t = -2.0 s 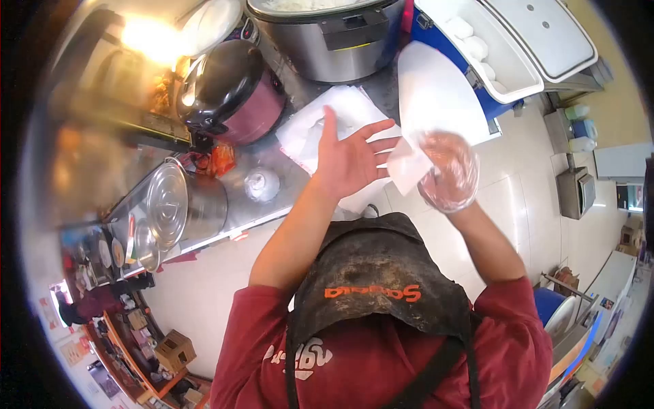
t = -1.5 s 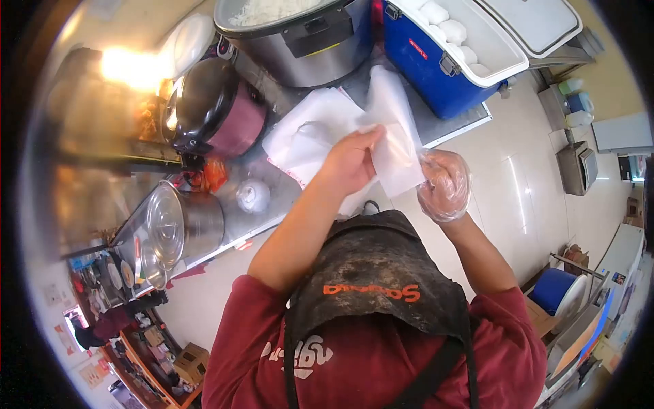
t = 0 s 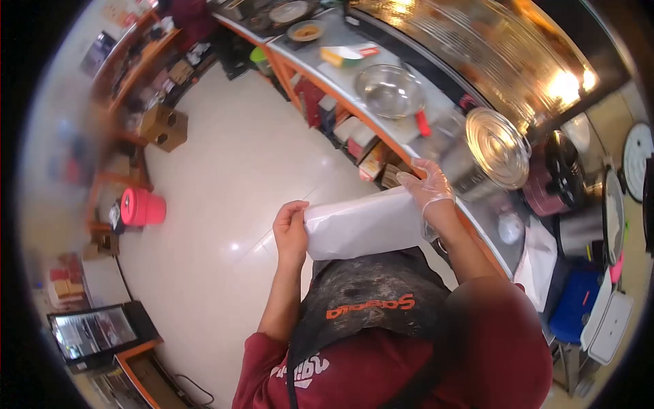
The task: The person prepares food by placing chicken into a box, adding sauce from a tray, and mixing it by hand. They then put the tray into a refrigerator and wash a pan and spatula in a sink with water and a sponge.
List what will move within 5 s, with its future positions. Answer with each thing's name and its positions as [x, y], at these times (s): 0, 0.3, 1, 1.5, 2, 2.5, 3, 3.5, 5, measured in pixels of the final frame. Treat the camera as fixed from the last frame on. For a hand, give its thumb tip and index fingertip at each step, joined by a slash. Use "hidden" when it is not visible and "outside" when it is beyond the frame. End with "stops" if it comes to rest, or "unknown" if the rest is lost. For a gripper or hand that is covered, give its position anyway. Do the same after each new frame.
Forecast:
white paper sheet: [363, 225] [302, 178] [261, 54] [278, 37] [266, 30] [269, 24] [295, 24] [344, 48] [353, 63]
white, green and orange takeaway box: [345, 55] [345, 55] [345, 55] [345, 55] [345, 55] [345, 55] [345, 55] [345, 55] [363, 53]
left hand: [299, 207]/[302, 201] [248, 178]/[253, 170] [223, 71]/[223, 71] [259, 25]/[261, 23] [263, 18]/[265, 19] [259, 12]/[260, 13] [278, 8]/[282, 12] [327, 17]/[327, 17] [343, 61]/[345, 62]
right hand: [405, 179]/[416, 163] [332, 135]/[331, 136] [285, 29]/[283, 26] [311, 29]/[318, 25] [294, 33]/[307, 16] [292, 20]/[302, 24] [326, 26]/[332, 32] [379, 62]/[386, 68] [347, 65]/[351, 71]

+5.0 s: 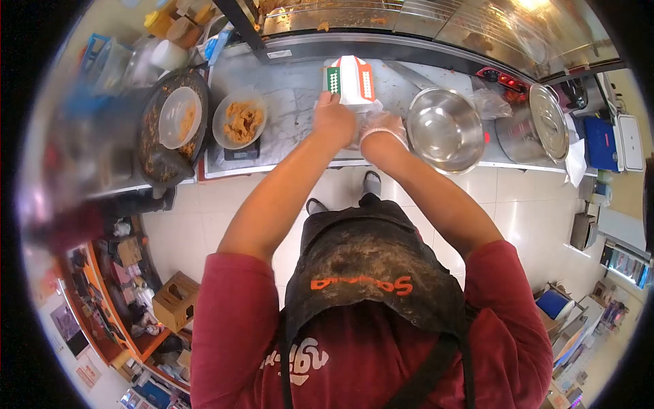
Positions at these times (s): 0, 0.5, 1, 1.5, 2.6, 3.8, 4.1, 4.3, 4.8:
white paper sheet: [360, 119] [357, 112] [334, 119] [256, 160] [104, 161] stops
white, green and orange takeaway box: [350, 92] [352, 88] [350, 90] [261, 127] [105, 150] [106, 156] stops
translucent plastic bowl: [240, 121] [240, 121] [240, 121] [240, 121] [240, 121] [461, 120] [308, 103] [244, 128] [237, 130]
fried chicken pieces: [243, 122] [243, 122] [243, 122] [243, 122] [243, 122] [432, 132] stops
sliding glass door with red handle: [490, 22] [490, 22] [490, 22] [490, 22] [490, 22] [490, 22] [490, 22] [490, 22] outside
left hand: [342, 124]/[342, 123] [340, 126]/[337, 117] [345, 139]/[334, 144] [259, 185]/[255, 180] [108, 171]/[116, 174] [222, 233]/[219, 233] [219, 241]/[217, 242] [213, 234]/[213, 234] [108, 199]/[119, 191]
right hand: [367, 132]/[372, 132] [355, 114]/[352, 112] [351, 130]/[341, 117] [331, 166]/[312, 150] [284, 227]/[290, 229] [475, 155]/[489, 141] [333, 133]/[336, 130] [262, 137]/[269, 144] [471, 5]/outside

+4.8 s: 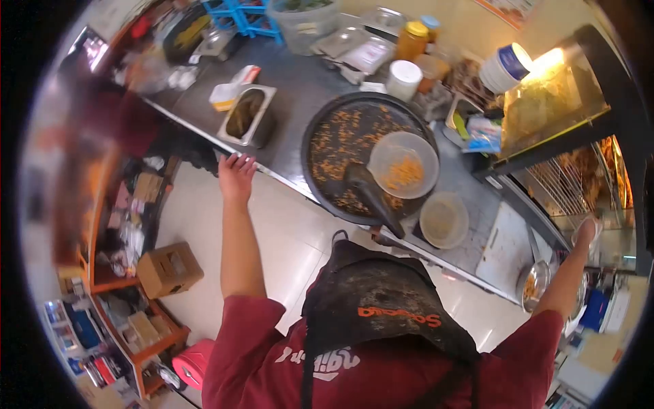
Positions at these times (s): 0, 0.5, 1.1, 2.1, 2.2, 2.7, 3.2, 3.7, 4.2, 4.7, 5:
rectangular steel sauce tray: [247, 116] [252, 118] [451, 213] [537, 290] [538, 288] [548, 287] [553, 280] [539, 263] [532, 272] [531, 272] [526, 267]
dark sauce spoon: hidden [251, 123] [444, 234] [537, 291] [534, 292] [539, 295] [550, 296] [535, 300] [535, 296] [544, 295] [535, 280]
sliding glass door with red handle: [608, 225] [594, 211] [574, 189] stops
left hand: [223, 155]/[238, 154] [236, 128]/[236, 124] [450, 240]/[442, 214] [551, 292]/[547, 285] [552, 290]/[548, 283] [562, 288]/[558, 283] [563, 280]/[560, 276] [546, 269]/[545, 262] [536, 277]/[535, 270] [536, 275]/[533, 269] [529, 270]/[526, 263]
right hand: [586, 217]/[589, 213] [575, 202]/[579, 196] [450, 289]/[459, 272] [548, 310]/[547, 306] [547, 311]/[546, 309] [543, 318]/[541, 317] [553, 318]/[552, 316] [533, 326]/[540, 318] [532, 324]/[539, 317] [544, 322]/[548, 317] [544, 303]/[546, 292]

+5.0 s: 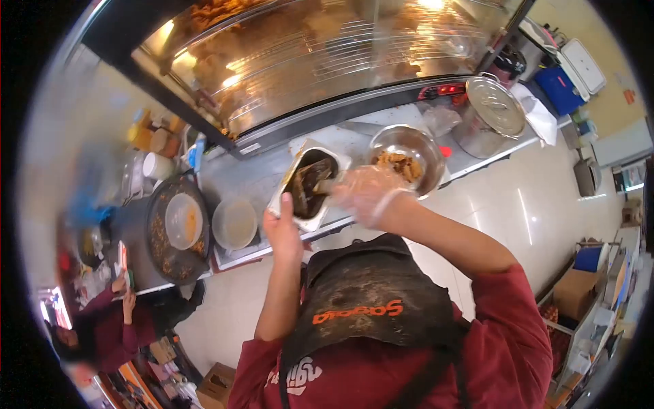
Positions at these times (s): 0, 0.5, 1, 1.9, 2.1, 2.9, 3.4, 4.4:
fried chicken pieces: [401, 166] [378, 165] [384, 167] [375, 183] [365, 184] [370, 191] [372, 189] [370, 198]
steel mixing bowl: [406, 161] [406, 161] [401, 163] [385, 181] [387, 180] [386, 183] stops
rectangular steel sauce tray: [310, 184] [269, 177] stops
dark sauce spoon: [322, 186] [267, 186] stops
left hand: [284, 194]/[287, 189] [251, 194]/[259, 190] [341, 208]/[343, 210] [353, 190]/[348, 195] [356, 192]/[351, 197] [357, 194]/[351, 199] [354, 194]/[347, 198] [351, 194]/[345, 199]
right hand: [353, 199]/[343, 185] [391, 180]/[386, 159] [387, 175]/[394, 158] [384, 185]/[378, 165] [369, 197]/[370, 166] [373, 191]/[370, 177] [374, 182]/[376, 173] [381, 199]/[371, 196]

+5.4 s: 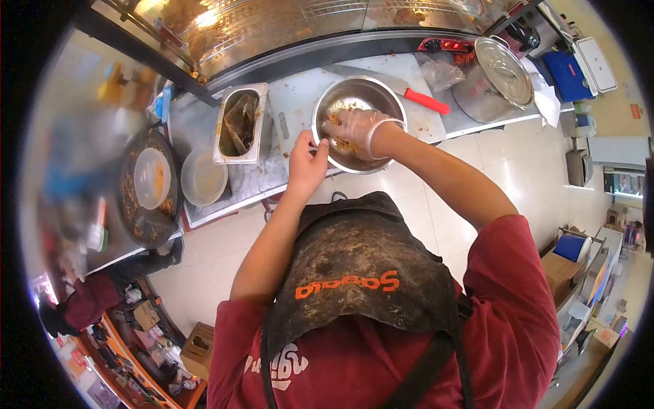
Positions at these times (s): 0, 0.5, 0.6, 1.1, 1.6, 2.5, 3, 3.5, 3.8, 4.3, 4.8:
fried chicken pieces: [342, 135] [342, 131] [344, 124] [335, 133] [336, 131] [343, 139] [347, 110] [351, 147] [339, 135] [338, 119] [352, 132]
steel mixing bowl: [360, 124] [364, 125] [361, 123] [361, 124] [361, 129] [353, 126] [356, 126] [352, 125] [350, 122] stops
left hand: [327, 142]/[318, 149] [329, 142]/[321, 149] [328, 142]/[320, 149] [326, 142]/[318, 149] [327, 146]/[319, 153] [319, 144]/[312, 151] [321, 145]/[315, 151] [318, 143]/[311, 149] [318, 140]/[309, 149] stops
right hand: [354, 144]/[334, 128] [344, 136]/[339, 115] [346, 129]/[343, 107] [334, 142]/[333, 131] [344, 145]/[352, 127] [351, 142]/[358, 130] [350, 126]/[359, 100] [355, 141]/[345, 136] [341, 146]/[341, 121] [352, 138]/[341, 101] [348, 112]/[351, 102]

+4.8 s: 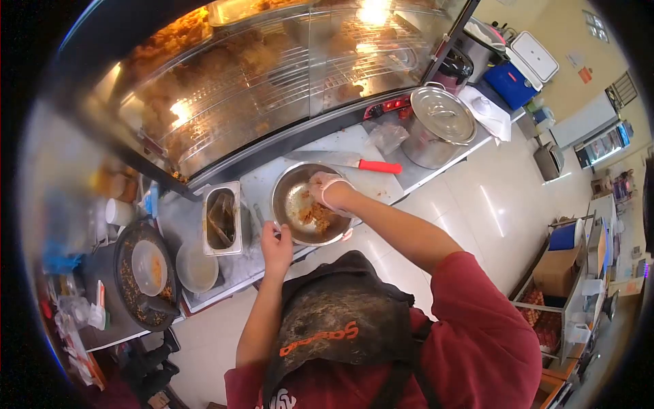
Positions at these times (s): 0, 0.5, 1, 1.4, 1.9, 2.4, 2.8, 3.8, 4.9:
fried chicken pieces: [317, 214] [291, 200] [288, 203] [309, 215] [296, 223] [296, 234] [310, 231] [305, 241] [297, 235]
steel mixing bowl: [313, 203] [317, 201] [311, 197] [308, 201] [310, 207] [304, 211] [306, 213] [313, 225] [299, 227]
left hand: [286, 226]/[280, 233] [288, 222]/[281, 230] [285, 220]/[280, 227] [282, 223]/[276, 230] [282, 227]/[278, 232] [281, 233]/[277, 240] [285, 242]/[281, 248] [287, 248]/[284, 254] [273, 250]/[272, 251]
right hand: [309, 197]/[311, 187] [300, 206]/[293, 191] [297, 210]/[299, 194] [322, 201]/[310, 193] [298, 232]/[298, 212] [312, 223]/[299, 220] [323, 217]/[323, 207] [315, 242]/[304, 226] [313, 226]/[306, 213]

